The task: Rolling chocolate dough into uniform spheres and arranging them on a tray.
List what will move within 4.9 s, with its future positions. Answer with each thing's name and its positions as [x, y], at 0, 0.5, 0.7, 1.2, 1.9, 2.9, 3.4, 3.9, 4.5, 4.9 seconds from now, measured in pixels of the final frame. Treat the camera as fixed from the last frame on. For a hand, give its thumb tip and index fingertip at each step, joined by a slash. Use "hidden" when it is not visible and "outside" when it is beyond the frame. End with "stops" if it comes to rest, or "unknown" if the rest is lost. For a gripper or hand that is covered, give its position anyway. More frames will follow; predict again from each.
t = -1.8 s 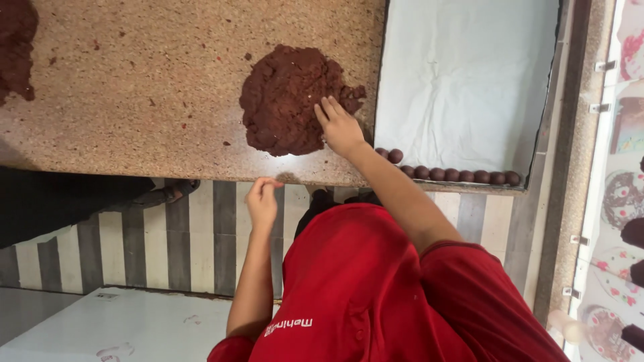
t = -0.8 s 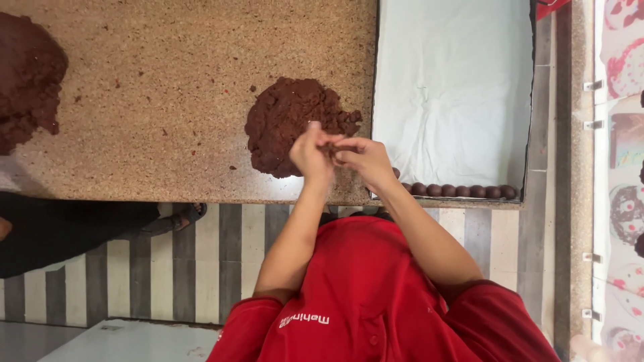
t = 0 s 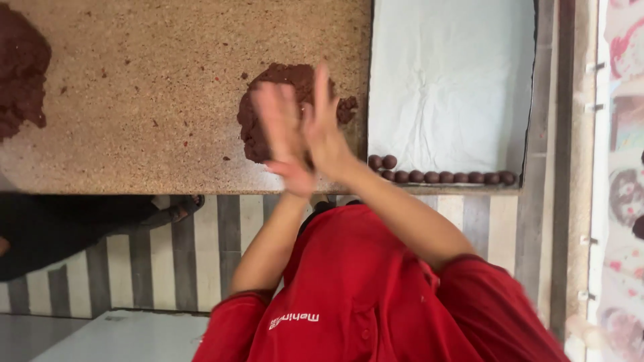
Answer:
chocolate dough ball: hidden hidden hidden [286, 178] [314, 170] [365, 160] [411, 155] [403, 160] [396, 157] [396, 157]
left hand: [284, 166]/[274, 91] [292, 171]/[288, 106] [249, 169]/[244, 108] [259, 179]/[242, 116] [292, 156]/[317, 143] [359, 158]/[362, 145] [391, 151]/[398, 132] [381, 168]/[393, 161] [277, 187]/[277, 179] [321, 126]/[318, 111]
right hand: [320, 115]/[341, 62] [301, 171]/[321, 91] [301, 193]/[290, 119] [296, 185]/[298, 116] [320, 79]/[324, 49] [404, 153]/[396, 150] [408, 161]/[411, 144] [410, 158]/[401, 153] [337, 143]/[329, 131] [351, 120]/[344, 114]

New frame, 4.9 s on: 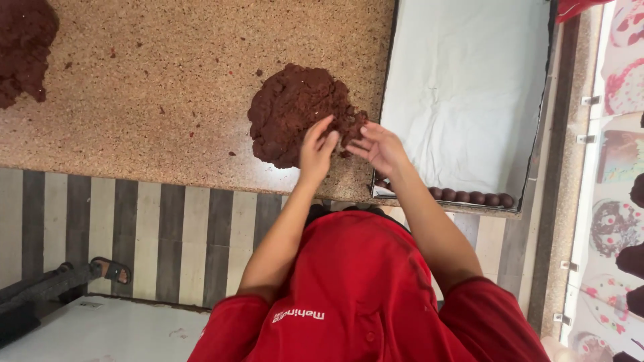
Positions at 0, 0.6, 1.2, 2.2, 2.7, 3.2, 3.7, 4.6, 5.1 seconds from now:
chocolate dough ball: [351, 131] [309, 139] [303, 146] [316, 154] [327, 161] [349, 160] [376, 159] [384, 176] [380, 180]
left hand: [334, 132]/[332, 117] [284, 113]/[301, 130] [268, 116]/[291, 133] [273, 105]/[276, 66] [289, 133]/[295, 80] [343, 170]/[345, 107] [355, 156]/[347, 79] [369, 180]/[371, 113] [353, 170]/[347, 101]
right hand: [364, 129]/[357, 123] [351, 137]/[349, 122] [336, 125]/[336, 119] [299, 162]/[297, 96] [337, 170]/[351, 110] [366, 150]/[368, 84] [413, 147]/[412, 54] [407, 173]/[417, 85] [422, 176]/[412, 94]

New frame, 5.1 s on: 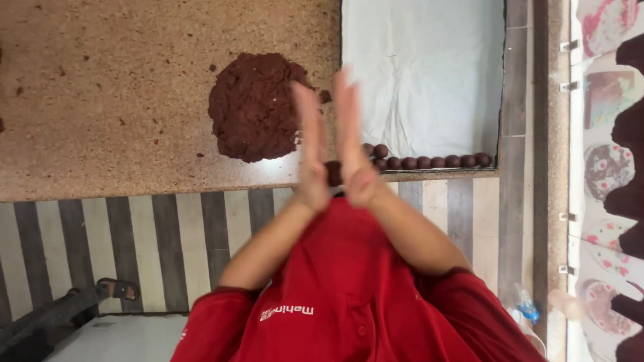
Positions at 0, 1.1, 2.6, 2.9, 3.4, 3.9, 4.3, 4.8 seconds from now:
chocolate dough ball: [333, 173] [367, 173] [324, 156] [320, 155] [296, 166] [289, 172] [284, 185] [313, 175]
left hand: [303, 168]/[290, 98] [340, 159]/[341, 84] [323, 158]/[326, 145] [311, 148]/[322, 138] [272, 140]/[302, 101] [232, 178]/[223, 102] [236, 184]/[219, 98] [305, 193]/[273, 108]
right hand: [370, 163]/[351, 81] [407, 132]/[346, 122] [374, 154]/[370, 151] [361, 144]/[358, 138] [278, 169]/[281, 101] [297, 163]/[305, 70] [316, 186]/[304, 106] [351, 162]/[334, 77]

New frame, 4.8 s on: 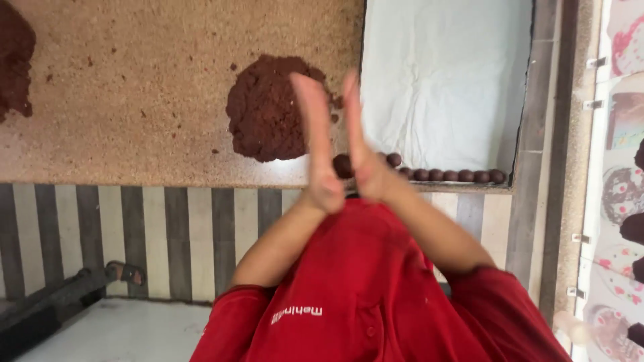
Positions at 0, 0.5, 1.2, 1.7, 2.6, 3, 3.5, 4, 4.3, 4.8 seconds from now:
chocolate dough ball: [343, 166] [376, 177] [395, 178] [397, 163] [405, 156] stops
chocolate dough ball: hidden hidden hidden hidden hidden hidden hidden [325, 126] [307, 127] [275, 130]
left hand: [331, 183]/[308, 95] [351, 198]/[346, 107] [345, 172]/[348, 88] [357, 130]/[360, 81] [388, 174]/[399, 145] [364, 165]/[369, 149] [260, 177]/[262, 170] [339, 116]/[338, 102] [313, 106]/[320, 118] [241, 113]/[266, 123]
right hand: [380, 157]/[371, 69] [415, 177]/[410, 76] [422, 176]/[404, 95] [413, 145]/[379, 149] [412, 156]/[403, 150] [368, 123]/[369, 110] [325, 117]/[318, 105] [337, 114]/[328, 117] [322, 129]/[319, 123] [315, 125]/[314, 124]

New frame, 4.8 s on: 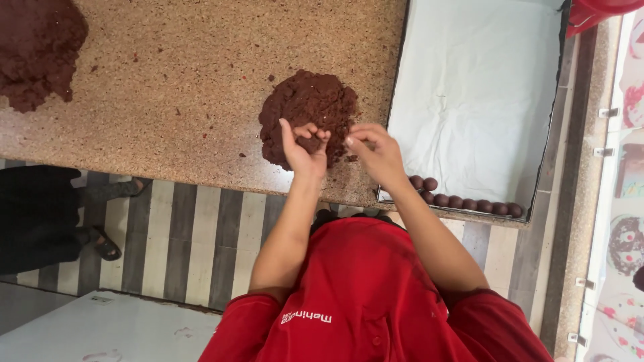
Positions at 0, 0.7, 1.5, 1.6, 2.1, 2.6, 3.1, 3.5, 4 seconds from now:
chocolate dough ball: [309, 143] hidden hidden hidden [337, 178] [359, 176] [370, 180] [363, 180] [377, 188]
left hand: [280, 123]/[302, 135] [296, 134]/[310, 103] [293, 158]/[317, 101] [288, 159]/[306, 97] [294, 149]/[308, 95] [333, 178]/[329, 108] [325, 166]/[320, 97] [316, 170]/[309, 90] [348, 190]/[344, 115]
right hand: [349, 143]/[348, 141] [303, 159]/[321, 116] [322, 162]/[347, 112] [339, 195]/[349, 121] [335, 217]/[339, 129] [362, 166]/[386, 93] [394, 159]/[414, 74] [389, 167]/[387, 99] [401, 161]/[401, 85]

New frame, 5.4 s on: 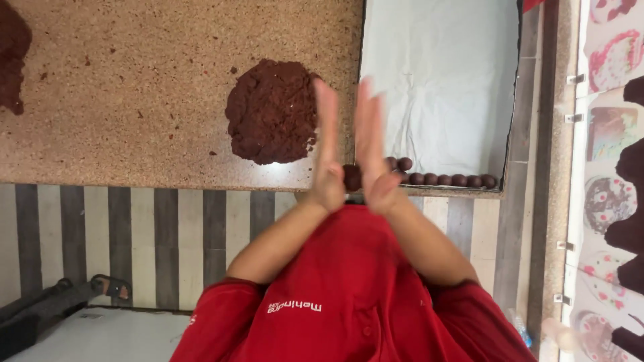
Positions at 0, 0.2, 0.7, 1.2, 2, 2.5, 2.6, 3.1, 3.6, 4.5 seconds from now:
chocolate dough ball: [351, 178] [347, 178] [378, 172] [384, 171] [402, 169] [414, 168] stops
chocolate dough ball: hidden hidden hidden hidden hidden hidden hidden [314, 150] [316, 132] [296, 153]
left hand: [317, 171]/[306, 94] [323, 168]/[316, 89] [353, 180]/[351, 105] [364, 144]/[363, 73] [381, 180]/[395, 155] [327, 170]/[327, 157] [292, 177]/[292, 166] [278, 168]/[279, 160] [322, 124]/[323, 106] [281, 152]/[275, 95]
right hand: [399, 178]/[383, 97] [380, 177]/[358, 108] [429, 146]/[412, 70] [399, 136]/[348, 144] [399, 172]/[399, 164] [343, 148]/[344, 128] [322, 143]/[319, 114] [317, 151]/[311, 144] [325, 143]/[312, 133] [312, 108]/[324, 69]

